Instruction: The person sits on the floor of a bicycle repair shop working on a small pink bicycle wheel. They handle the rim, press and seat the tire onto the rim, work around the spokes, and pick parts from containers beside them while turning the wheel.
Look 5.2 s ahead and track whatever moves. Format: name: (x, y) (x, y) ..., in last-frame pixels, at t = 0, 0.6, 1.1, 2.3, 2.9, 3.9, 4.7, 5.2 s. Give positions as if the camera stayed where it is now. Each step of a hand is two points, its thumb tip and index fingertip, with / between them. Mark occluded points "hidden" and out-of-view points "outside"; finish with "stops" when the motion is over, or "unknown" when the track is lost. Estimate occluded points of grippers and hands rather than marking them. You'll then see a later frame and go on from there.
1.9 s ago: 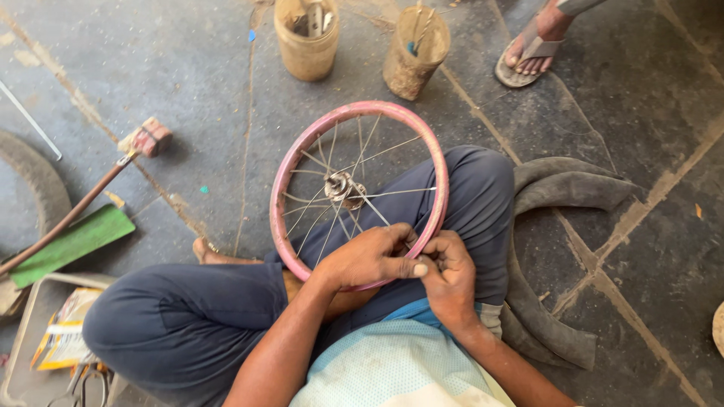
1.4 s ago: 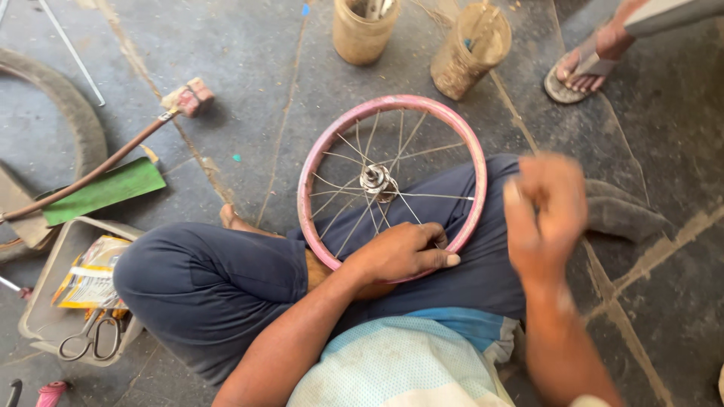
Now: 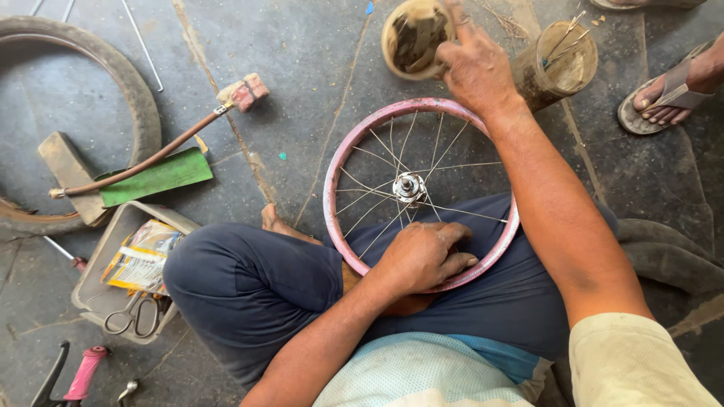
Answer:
beige plastic jar of small parts: (419, 40) (416, 39) (426, 31) (372, 134) (364, 127) (301, 112) (276, 139) (276, 139)
small metal spoke nipples: hidden hidden hidden hidden (445, 102) (347, 78) (370, 134) (378, 147)
left hand: (475, 261)/(465, 237) (470, 262)/(463, 239) (426, 195)/(419, 176) (358, 181)/(300, 113) (316, 160)/(314, 118) (291, 122)/(280, 121) (344, 136)/(321, 113) (371, 141)/(370, 134)
right hand: (447, 70)/(449, 64) (441, 74)/(441, 66) (426, 69)/(441, 52) (447, 79)/(405, 78) (509, 80)/(458, 57) (348, 46)/(337, 20) (413, 94)/(357, 88) (427, 108)/(370, 104)

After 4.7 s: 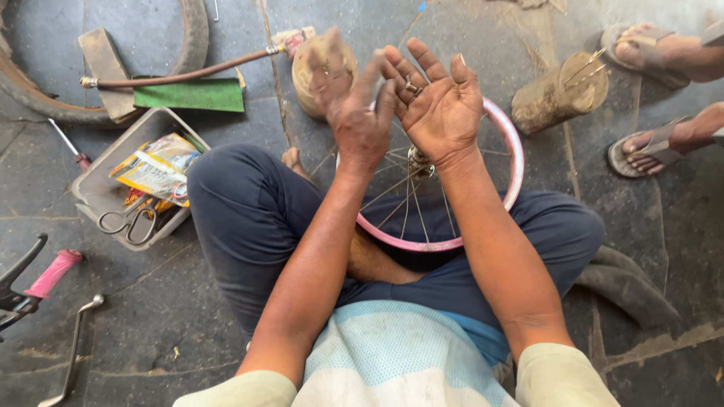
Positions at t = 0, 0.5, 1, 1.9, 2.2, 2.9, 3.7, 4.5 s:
small pink bicycle wheel: (430, 170) (430, 170) (430, 170) (428, 167) (431, 162) (448, 160) (429, 149) (428, 178)
small metal spoke nipples: (413, 88) (415, 105) hidden hidden (526, 239) hidden hidden hidden
left hand: (389, 86)/(377, 57) (410, 98)/(411, 92) (408, 110)/(405, 102) (459, 265)/(448, 237) (462, 249)/(458, 232) (453, 204)/(463, 208) (429, 189)/(432, 188) (448, 207)/(447, 210)
right hand: (461, 59)/(414, 43) (469, 75)/(418, 64) (426, 98)/(402, 98) (537, 250)/(541, 239) (530, 241)/(531, 233) (474, 224)/(480, 223) (442, 206)/(451, 213) (460, 217)/(469, 218)

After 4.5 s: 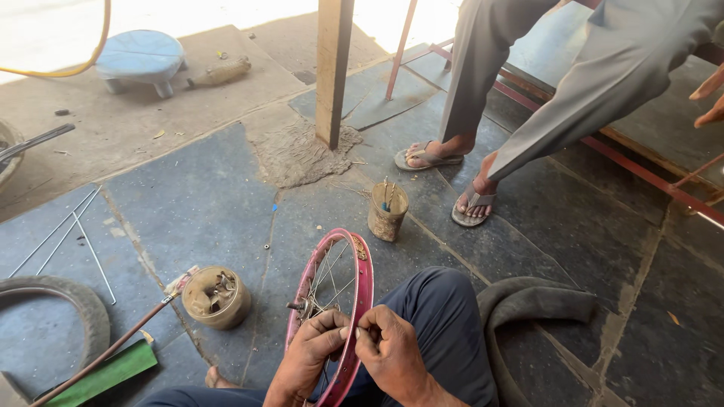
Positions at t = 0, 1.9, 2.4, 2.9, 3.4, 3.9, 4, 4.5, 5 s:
small pink bicycle wheel: (330, 317) hidden hidden (344, 290) (339, 306) stops

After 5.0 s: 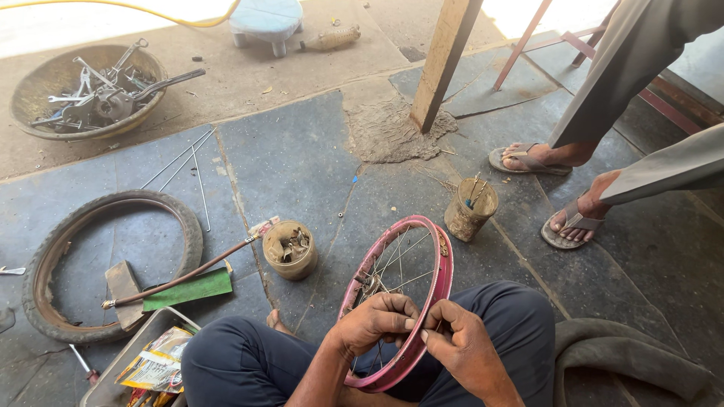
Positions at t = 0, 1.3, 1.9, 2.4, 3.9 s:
small pink bicycle wheel: (395, 302) (395, 303) (398, 299) (398, 293) (394, 282)
left hand: (413, 322)/(417, 323) (415, 323)/(417, 325) (419, 331)/(422, 330) (421, 332)/(425, 336) (422, 327)/(430, 333)
right hand: (424, 335)/(428, 335) (417, 337)/(425, 336) (428, 341)/(433, 338) (442, 348)/(448, 344) (442, 341)/(456, 337)

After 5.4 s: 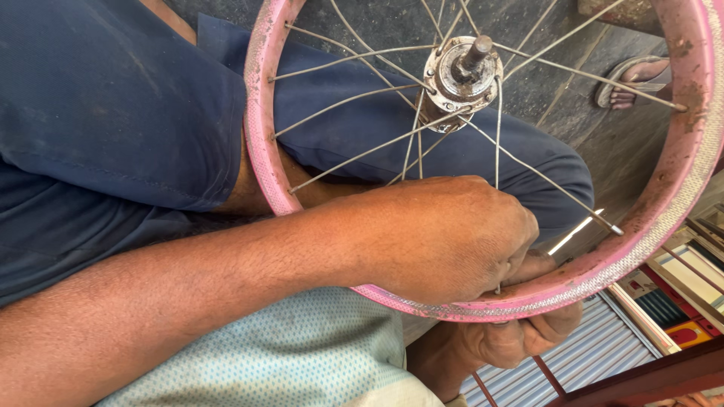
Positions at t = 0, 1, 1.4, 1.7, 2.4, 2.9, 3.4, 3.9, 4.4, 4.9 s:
small pink bicycle wheel: (484, 96) (478, 92) (475, 89) (475, 87) (476, 85) (476, 119) (475, 172) (491, 198) (497, 197) (498, 197)
small metal spoke nipples: hidden hidden hidden hidden hidden hidden (506, 308) (490, 290) (478, 290) (458, 269)
left hand: (507, 277)/(486, 279) (497, 268)/(482, 268) (490, 262)/(472, 263) (488, 262)/(474, 264) (486, 257)/(470, 262) (469, 270)/(470, 269) (443, 265)/(438, 269) (444, 273)/(441, 273) (449, 277)/(446, 277) (447, 278)/(445, 280)
right hand: (499, 311)/(519, 289) (498, 307)/(511, 288) (496, 301)/(506, 284) (495, 297)/(503, 281) (494, 290)/(497, 275) (488, 300)/(490, 288) (523, 315)/(518, 307) (498, 305)/(522, 266) (485, 295)/(511, 259) (477, 270)/(495, 247)

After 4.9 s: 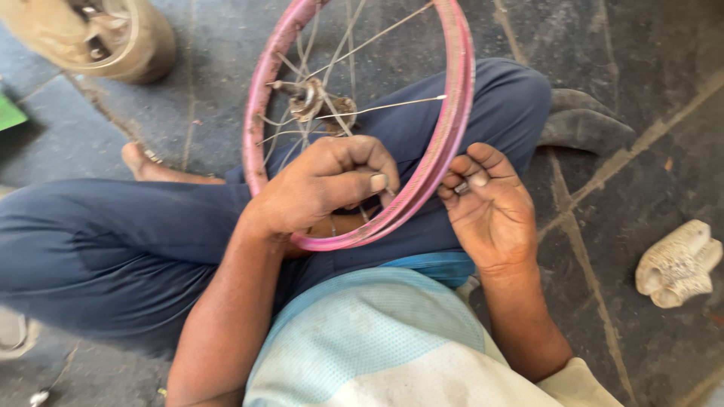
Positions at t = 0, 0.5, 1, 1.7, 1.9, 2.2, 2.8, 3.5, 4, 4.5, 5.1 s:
small pink bicycle wheel: (356, 111) (359, 117) (361, 120) (345, 103) (341, 94) (338, 85) (346, 79) (367, 76) (337, 79) (341, 86) (305, 70)
left hand: (381, 183)/(391, 188) (382, 184)/(391, 184) (380, 183)/(388, 184) (390, 183)/(398, 178) (392, 181)/(400, 174) (401, 169)/(405, 166) (396, 165)/(398, 174) (389, 160)/(394, 170) (389, 162)/(394, 168) (400, 176)/(410, 171) (358, 141)/(382, 133)
right hand: (479, 178)/(475, 149) (458, 181)/(445, 172) (438, 213)/(438, 209) (415, 208)/(429, 207) (422, 202)/(434, 206) (441, 188)/(449, 186) (467, 172)/(468, 182) (526, 175)/(519, 191) (441, 169)/(448, 179) (428, 186)/(452, 190) (383, 151)/(397, 147)

